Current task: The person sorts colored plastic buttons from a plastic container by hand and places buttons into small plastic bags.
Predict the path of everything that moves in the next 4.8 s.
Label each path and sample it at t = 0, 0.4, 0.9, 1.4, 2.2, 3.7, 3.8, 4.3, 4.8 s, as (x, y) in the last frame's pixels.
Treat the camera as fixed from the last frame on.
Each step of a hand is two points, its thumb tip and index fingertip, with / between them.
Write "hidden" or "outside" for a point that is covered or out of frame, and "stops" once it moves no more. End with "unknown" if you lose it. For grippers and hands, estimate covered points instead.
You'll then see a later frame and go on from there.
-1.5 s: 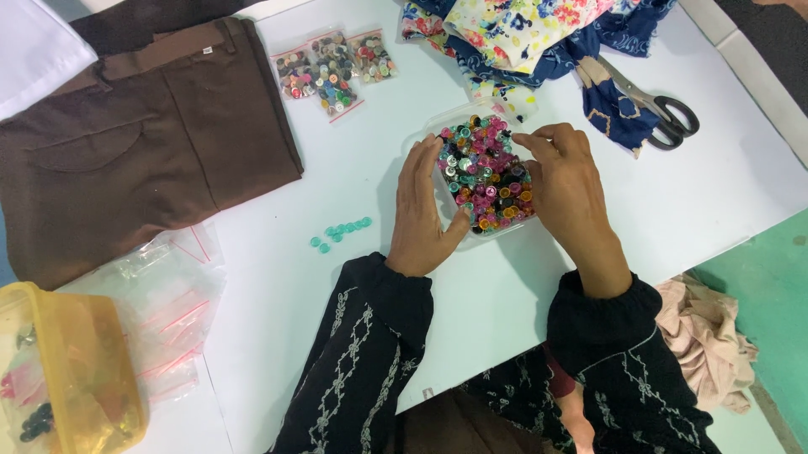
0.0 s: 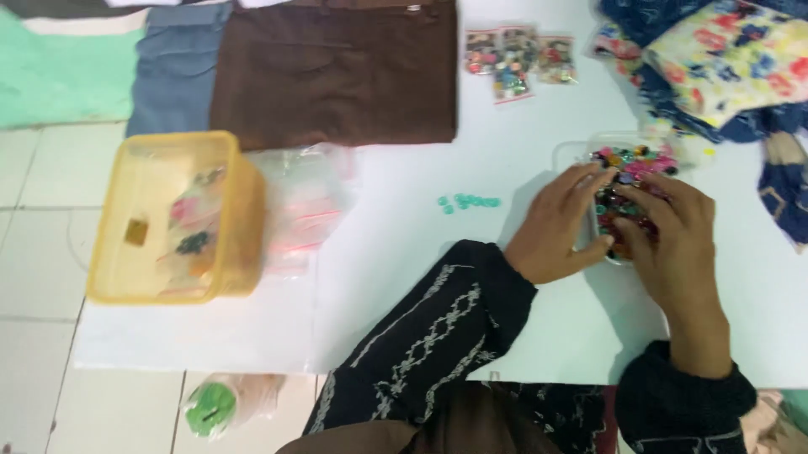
small clear zip bag with red seal: hidden hidden hidden (303, 212) (432, 188) (435, 186) (435, 186) (428, 195) (413, 200)
left hand: (609, 237)/(611, 175) (524, 289)/(529, 238) (304, 226)/(277, 186) (300, 229)/(277, 181) (412, 185)/(411, 183) (416, 180)/(421, 176) (417, 181)/(423, 177) (427, 194)/(417, 191) (440, 210)/(419, 197)
right hand: (621, 217)/(627, 186) (599, 222)/(596, 201) (335, 222)/(314, 200) (315, 211)/(310, 206) (445, 191)/(438, 188) (444, 189)/(439, 199) (446, 189)/(439, 197) (434, 205)/(431, 195) (422, 207)/(421, 204)

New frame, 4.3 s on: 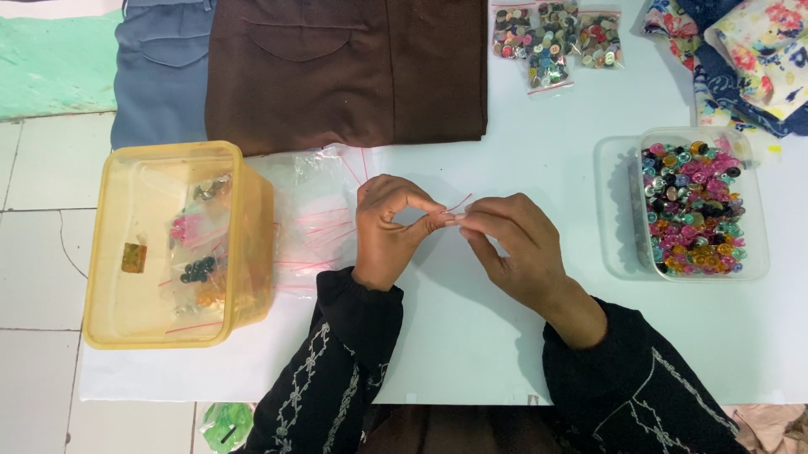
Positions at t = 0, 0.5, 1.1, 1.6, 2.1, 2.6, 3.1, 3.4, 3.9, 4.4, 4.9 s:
small clear zip bag with red seal: (454, 214) (437, 219) (447, 214) (436, 201) (463, 215) (456, 227) (454, 227) (465, 225) (467, 228) (436, 207) (444, 210)
left hand: (453, 212)/(443, 210) (466, 226)/(444, 216) (461, 219)/(459, 187) (460, 212)/(449, 176) (478, 230)/(471, 191) (481, 236)/(479, 197) (483, 238)/(477, 199) (486, 246)/(484, 205) (479, 237)/(485, 206) (435, 205)/(449, 170) (456, 228)/(459, 185)
right hand: (462, 225)/(460, 217) (450, 230)/(449, 226) (446, 239)/(447, 207) (528, 208)/(519, 177) (528, 209)/(522, 197) (483, 218)/(476, 208) (482, 223)/(472, 210) (488, 228)/(474, 220) (493, 222)/(478, 212) (513, 217)/(504, 202) (514, 212)/(507, 198)

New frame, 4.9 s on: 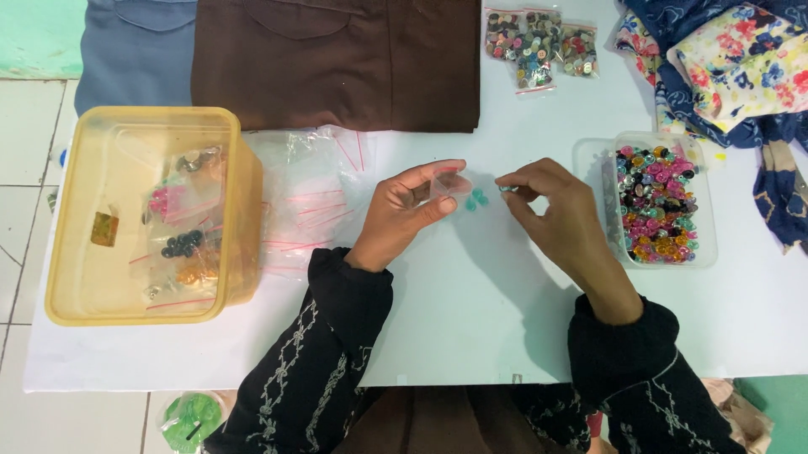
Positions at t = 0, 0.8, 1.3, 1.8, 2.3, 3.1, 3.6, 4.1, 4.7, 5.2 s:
small clear zip bag with red seal: (446, 189) (454, 201) (454, 193) (456, 192) (459, 198) (459, 198) (458, 195) (459, 196) (454, 198) (450, 216)
bunch of teal buttons: (476, 198) (476, 198) (476, 198) (476, 198) (476, 198) hidden hidden hidden (463, 190) (442, 236)
left hand: (458, 205)/(460, 166) (476, 219)/(471, 176) (464, 209)/(462, 169) (465, 211)/(462, 170) (472, 216)/(469, 175) (476, 218)/(472, 177) (467, 212)/(465, 172) (469, 215)/(466, 174) (474, 219)/(468, 176) (448, 190)/(473, 194)
right hand: (507, 196)/(502, 183) (474, 193)/(463, 183) (495, 211)/(478, 197) (493, 212)/(485, 206) (510, 187)/(504, 181) (483, 201)/(474, 188) (471, 224)/(458, 214) (485, 209)/(478, 203) (470, 189)/(461, 177) (469, 199)/(465, 188)

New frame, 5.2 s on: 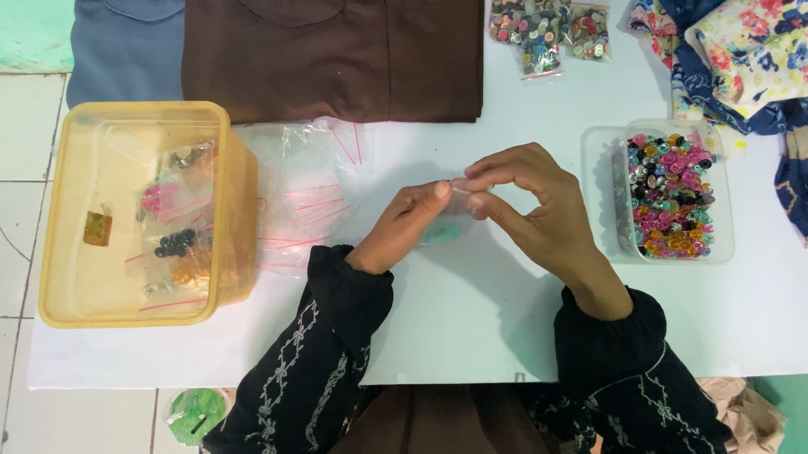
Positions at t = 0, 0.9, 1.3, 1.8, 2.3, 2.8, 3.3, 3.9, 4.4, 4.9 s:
small clear zip bag with red seal: (451, 212) (465, 198) (462, 197) (461, 202) (461, 204) (474, 172) (450, 169) (466, 169) (461, 184) (459, 194)
bunch of teal buttons: (443, 232) (458, 208) (456, 208) (455, 216) (455, 219) (472, 166) (428, 153) (461, 178) (448, 193) (452, 206)
left hand: (449, 184)/(476, 188) (466, 191)/(467, 179) (463, 190)/(461, 181) (461, 187)/(459, 185) (460, 188)/(458, 186) (426, 157)/(470, 183) (442, 170)/(434, 135) (446, 178)/(438, 156) (474, 205)/(464, 178) (450, 177)/(447, 173)
right hand: (470, 194)/(466, 183) (471, 196)/(480, 171) (475, 187)/(475, 183) (475, 188)/(474, 189) (475, 190)/(473, 191) (498, 171)/(497, 172) (473, 198)/(485, 148) (498, 161)/(502, 156) (491, 176)/(493, 168) (478, 188)/(479, 182)

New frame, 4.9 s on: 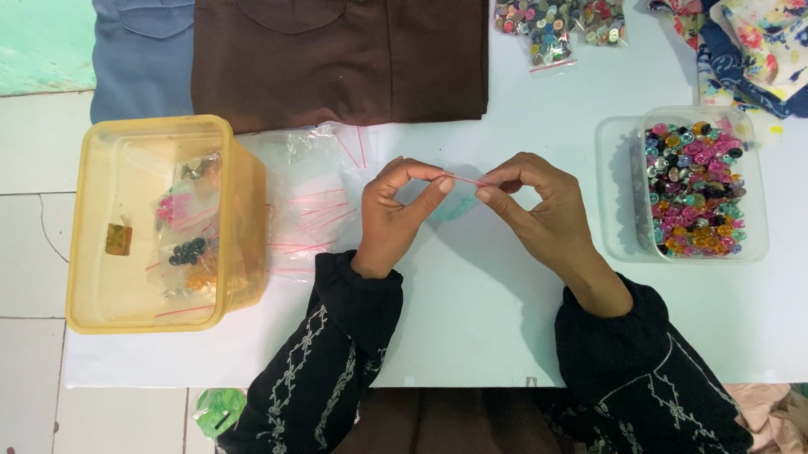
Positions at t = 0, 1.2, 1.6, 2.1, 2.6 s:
small clear zip bag with red seal: (460, 197) (447, 194) (436, 216) (192, 303) (147, 288)
bunch of teal buttons: (453, 209) (446, 216) (437, 235) (205, 324) (165, 312)
left hand: (450, 180)/(447, 176) (448, 198)/(443, 165) (419, 225)/(421, 187) (181, 330)/(96, 316) (131, 307)/(79, 280)
right hand: (479, 190)/(480, 184) (467, 185)/(466, 187) (448, 204)/(446, 202) (193, 262)/(195, 248) (167, 278)/(144, 257)

